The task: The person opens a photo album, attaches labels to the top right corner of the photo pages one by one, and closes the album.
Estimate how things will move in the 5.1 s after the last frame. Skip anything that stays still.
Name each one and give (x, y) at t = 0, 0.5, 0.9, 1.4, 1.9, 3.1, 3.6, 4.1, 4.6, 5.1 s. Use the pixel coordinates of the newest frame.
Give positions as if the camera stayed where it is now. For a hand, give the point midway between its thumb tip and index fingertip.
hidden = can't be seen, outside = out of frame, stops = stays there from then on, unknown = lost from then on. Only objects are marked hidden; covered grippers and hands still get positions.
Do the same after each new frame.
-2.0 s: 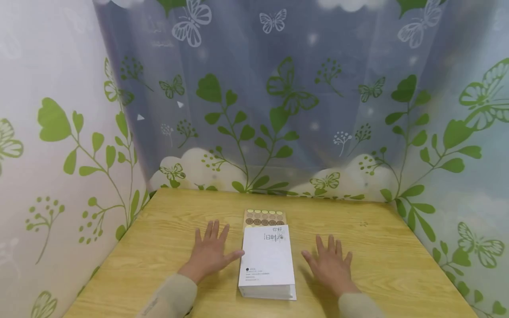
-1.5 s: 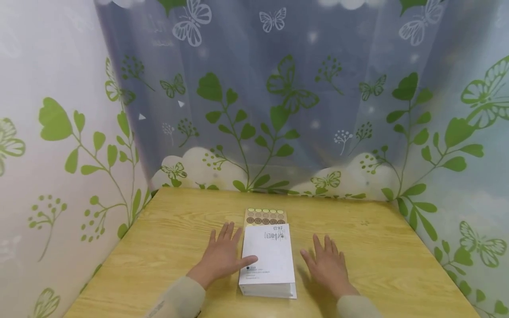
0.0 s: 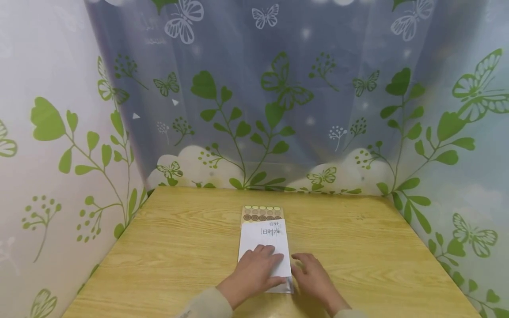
white photo album: (265, 255) (264, 254) (263, 254) (263, 254) (260, 254) (247, 253) (245, 254) stops
left hand: (282, 263) (278, 256) (272, 252) (263, 247) (249, 241) (195, 243) (188, 251) (183, 261) (186, 267) (220, 255)
right hand: (290, 255) (281, 261) (279, 263) (277, 264) (275, 261) (274, 262) (272, 263) (270, 262) (269, 263) (273, 259)

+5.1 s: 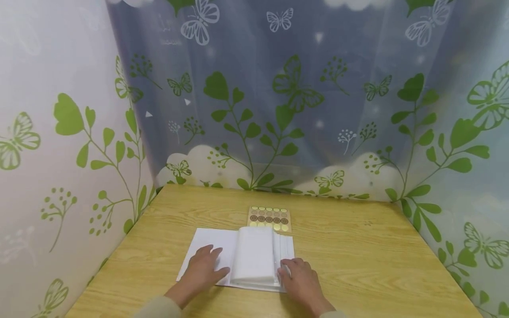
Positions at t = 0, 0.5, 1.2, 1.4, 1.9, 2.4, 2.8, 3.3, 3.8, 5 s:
left hand: (227, 254) (256, 256) (269, 258) (269, 257) (268, 256) (263, 258) (259, 251) (251, 247) (242, 244) (214, 249)
right hand: (279, 260) (279, 256) (279, 250) (277, 249) stops

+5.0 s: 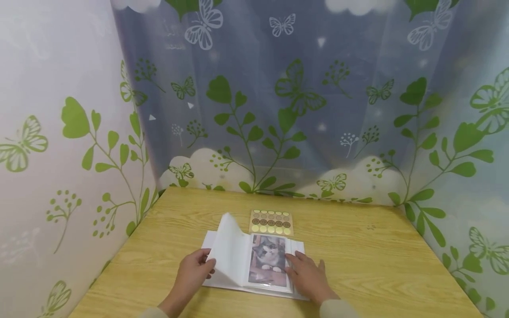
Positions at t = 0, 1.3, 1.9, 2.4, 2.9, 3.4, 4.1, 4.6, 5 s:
white photo album: (254, 261) (266, 270) stops
round brown sticker: (255, 222) (255, 222) (255, 222) (255, 222) (255, 222) (255, 222) (255, 222) (256, 215) (258, 210)
left hand: (216, 251) (218, 278) (215, 257) (222, 236) (233, 218) (244, 213) (251, 227) (252, 219) (254, 212)
right hand: (285, 255) (301, 264) (302, 263) (309, 251) (307, 231) (297, 224) (291, 228) (291, 221) (296, 214)

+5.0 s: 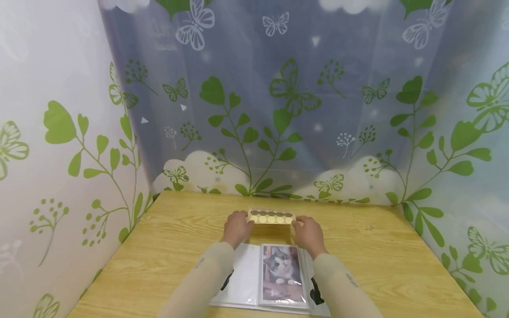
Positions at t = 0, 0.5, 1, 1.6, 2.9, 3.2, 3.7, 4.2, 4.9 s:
sheet of round stickers: (271, 216) (279, 215) (284, 218) (286, 224) (281, 240) (278, 243) (279, 245) (280, 249) (282, 250)
round brown sticker: (254, 213) (260, 213) (263, 218) (267, 224) (275, 237) (278, 240) hidden hidden (283, 248)
left hand: (250, 215) (256, 216) (259, 223) (262, 227) (271, 238) (275, 241) (277, 244) stops
right hand: (293, 216) (301, 217) (307, 222) (311, 231) (290, 236) (279, 239) (278, 243) (280, 245) (285, 243)

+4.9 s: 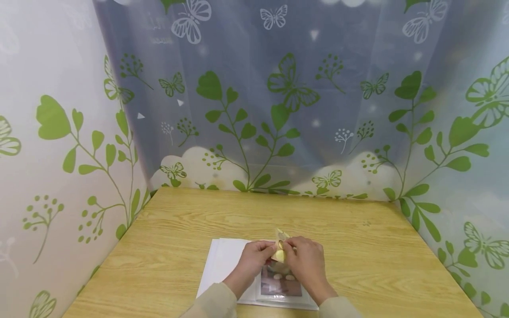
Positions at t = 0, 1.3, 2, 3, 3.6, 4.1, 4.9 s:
sheet of round stickers: (280, 246) (304, 257) (334, 264) (357, 274) stops
round brown sticker: (281, 245) (323, 238) (336, 235) (325, 241) (313, 241) (307, 242) (299, 241)
left hand: (277, 242) (283, 246) (313, 255) (295, 248) (274, 263) (274, 271) (274, 272)
right hand: (283, 239) (319, 230) (336, 230) (324, 237) (314, 237) (308, 237) (299, 235)

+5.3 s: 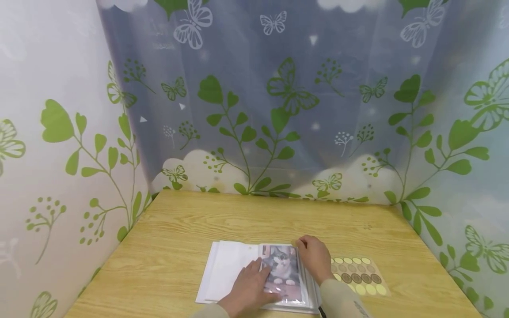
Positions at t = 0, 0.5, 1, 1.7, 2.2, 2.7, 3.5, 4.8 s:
right hand: (295, 238) (290, 243) (286, 247) (282, 251) (284, 255) (284, 252) (280, 250) (285, 251)

